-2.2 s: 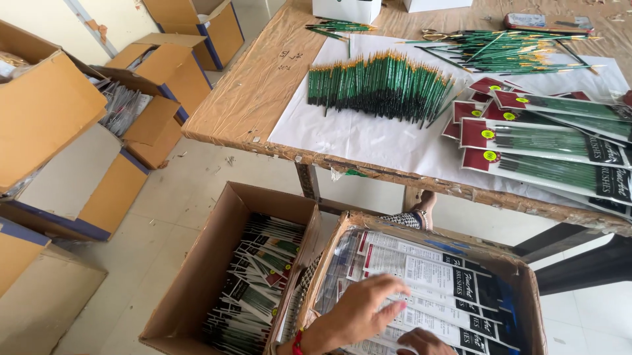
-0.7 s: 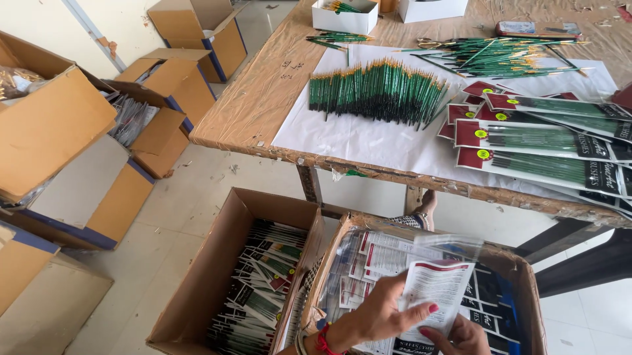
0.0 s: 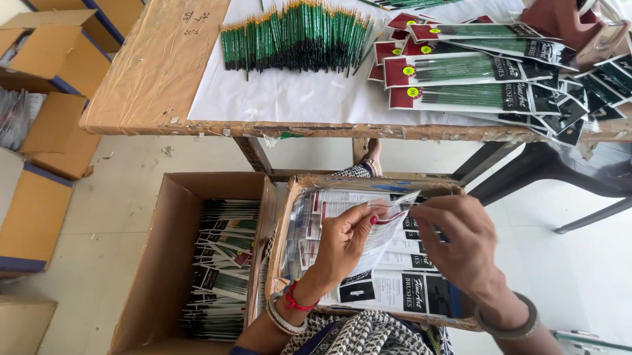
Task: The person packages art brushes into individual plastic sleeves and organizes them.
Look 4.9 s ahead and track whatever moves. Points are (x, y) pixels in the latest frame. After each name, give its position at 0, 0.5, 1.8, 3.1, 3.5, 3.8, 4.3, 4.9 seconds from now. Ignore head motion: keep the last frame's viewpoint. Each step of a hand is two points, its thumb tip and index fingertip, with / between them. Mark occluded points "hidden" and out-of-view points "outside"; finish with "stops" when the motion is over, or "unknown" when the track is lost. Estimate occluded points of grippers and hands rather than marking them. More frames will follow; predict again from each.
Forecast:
brush pack in plastic sleeve: (375, 240) (403, 243) (380, 268) hidden (492, 71) stops
brush pack in plastic sleeve: hidden hidden hidden (380, 227) (382, 224) (381, 223) (388, 272) (389, 263)
left hand: (375, 218)/(383, 205) (394, 241)/(403, 230) (352, 253)/(363, 251) (310, 237)/(316, 239) (305, 233)/(314, 234) (306, 236)/(314, 236) (370, 249)/(369, 223) (388, 236)/(395, 230)
right hand: (418, 213)/(420, 198) (419, 218)/(416, 210) (418, 254)/(407, 252) (385, 235)/(384, 215) (383, 237)/(379, 202) (386, 232)/(381, 211) (391, 285)/(386, 269) (398, 241)/(387, 218)

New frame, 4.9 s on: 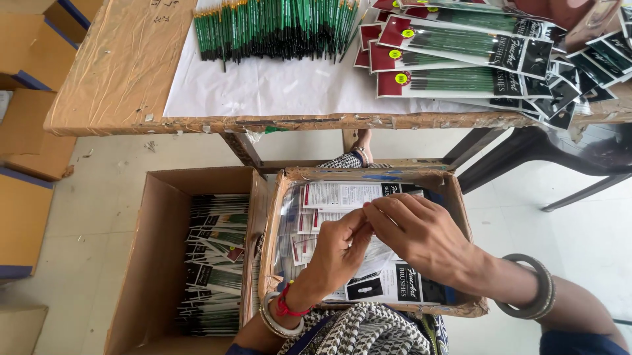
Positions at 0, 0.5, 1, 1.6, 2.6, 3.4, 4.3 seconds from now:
brush pack in plastic sleeve: (375, 253) (381, 250) (368, 248) (363, 247) (489, 79) stops
brush pack in plastic sleeve: hidden hidden (364, 204) (364, 204) (368, 208) (347, 211) (398, 239)
left hand: (373, 226)/(380, 219) (372, 230)/(382, 214) (355, 233)/(353, 228) (346, 239)/(350, 231) (316, 228)/(319, 216) (339, 226)/(342, 223) (387, 216)/(394, 207)
right hand: (383, 230)/(370, 208) (507, 191)/(497, 180) (403, 229)/(404, 230) (398, 236)/(393, 232) (357, 222)/(356, 203) (356, 240)/(364, 198) (391, 217)/(388, 196)

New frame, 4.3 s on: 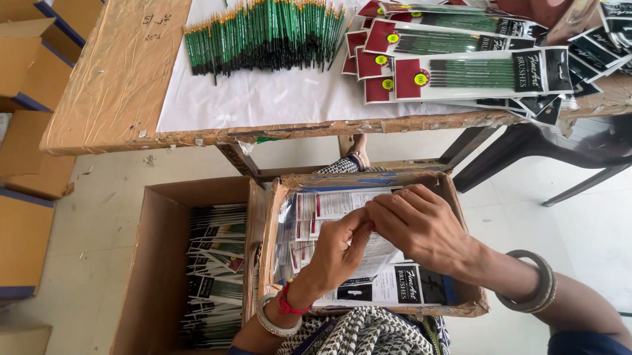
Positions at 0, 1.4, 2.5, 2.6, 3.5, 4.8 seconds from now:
brush pack in plastic sleeve: (380, 248) (357, 257) (429, 67) stops
brush pack in plastic sleeve: hidden (359, 211) (353, 210) (352, 208) (380, 212) (369, 251)
left hand: (372, 225)/(379, 215) (325, 249)/(336, 245) (295, 227)/(302, 227) (295, 226)/(301, 226) (304, 228)/(309, 207) (349, 221)/(356, 202)
right hand: (375, 226)/(371, 205) (387, 238)/(381, 239) (352, 208)/(350, 199) (353, 215)/(354, 196) (372, 234)/(369, 222) (479, 173)/(472, 168)

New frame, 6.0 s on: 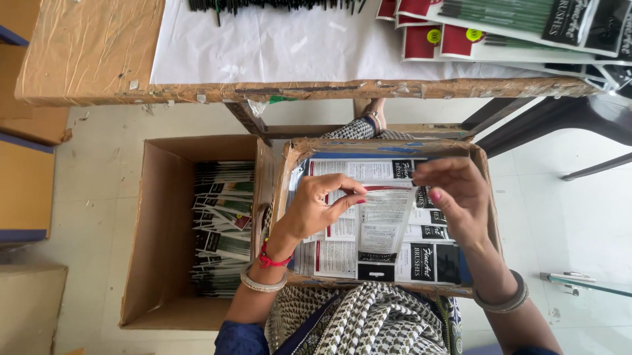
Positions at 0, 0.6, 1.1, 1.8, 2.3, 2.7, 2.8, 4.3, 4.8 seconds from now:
brush pack in plastic sleeve: (385, 219) (532, 29) stops
brush pack in plastic sleeve: hidden (387, 192) (388, 186) (409, 204) (393, 211) (392, 204) (390, 212) (400, 201) (400, 203)
left hand: (361, 200)/(362, 192) (332, 193)/(339, 187) (331, 186)/(336, 179) (404, 204)/(410, 185) (390, 174)/(397, 164) (384, 164)/(397, 161) (388, 172)/(396, 163) (390, 182)/(397, 149) (388, 183)/(397, 149)
right hand: (420, 196)/(421, 183) (418, 158)/(415, 139) (379, 204)/(374, 173) (384, 227)/(382, 213) (386, 226)/(380, 226) (419, 174)/(422, 158) (395, 176)/(390, 151) (446, 157)/(459, 148) (445, 160)/(454, 134)

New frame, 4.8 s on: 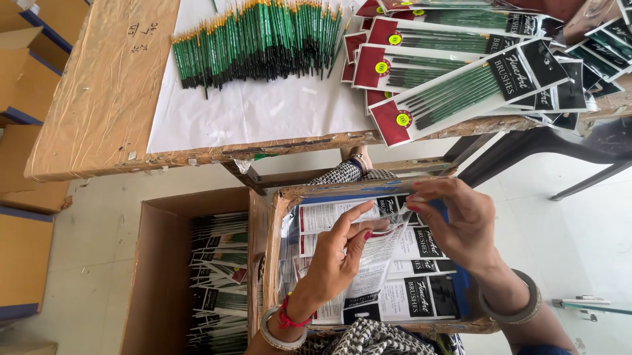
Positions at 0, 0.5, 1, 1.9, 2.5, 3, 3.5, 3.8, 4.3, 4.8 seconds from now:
brush pack in plastic sleeve: (376, 254) (358, 249) (371, 257) (383, 262) (465, 37) (429, 31) (432, 32) (434, 32) stops
brush pack in plastic sleeve: hidden hidden hidden (357, 210) (357, 210) (357, 210) (357, 210) (355, 213) (376, 207) (366, 254)
left hand: (368, 234)/(371, 202) (355, 228)/(354, 197) (347, 244)/(352, 237) (335, 232)/(340, 235) (304, 226)/(311, 227) (300, 233)/(307, 227) (303, 245)/(306, 226) (306, 249)/(308, 233) (297, 238)/(292, 224) (356, 222)/(359, 219)
right hand: (414, 208)/(417, 185) (419, 217)/(412, 194) (401, 236)/(399, 236) (389, 269)/(380, 255) (436, 78)/(442, 33) (428, 79)/(434, 53) (374, 225)/(372, 206) (356, 223)/(355, 195) (381, 249)/(380, 224) (400, 228)/(405, 209)

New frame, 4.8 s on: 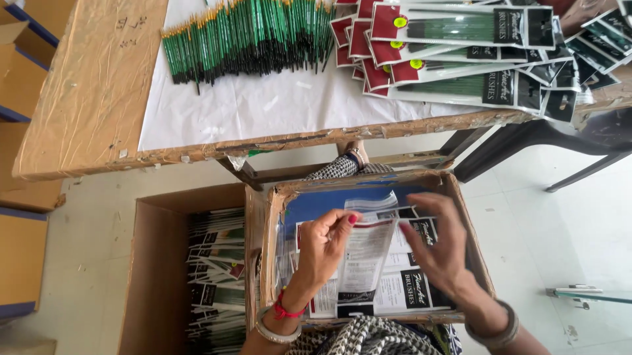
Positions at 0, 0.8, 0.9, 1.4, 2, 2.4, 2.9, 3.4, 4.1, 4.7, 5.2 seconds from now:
brush pack in plastic sleeve: (365, 251) (362, 256) (359, 258) (362, 257) (368, 263) (378, 267) (484, 85) stops
brush pack in plastic sleeve: hidden hidden hidden hidden hidden hidden (375, 235) (399, 246) (389, 257) (395, 266) (375, 269)
left hand: (356, 219)/(359, 216) (349, 229)/(359, 209) (346, 226)/(356, 207) (341, 233)/(341, 230) (344, 247)/(346, 241) (325, 240)/(326, 240) (322, 237)/(323, 228) (296, 223)/(297, 213) (378, 225)/(388, 215) (383, 251)/(395, 226) (358, 240)/(362, 224)
right hand: (400, 226)/(407, 207) (487, 155)/(487, 151) (483, 169)/(476, 155) (389, 225)/(390, 226) (393, 241)/(391, 235) (396, 271)/(386, 261) (385, 221)/(380, 202) (381, 249)/(376, 239) (404, 226)/(403, 207) (497, 184)/(490, 184) (403, 240)/(403, 238)

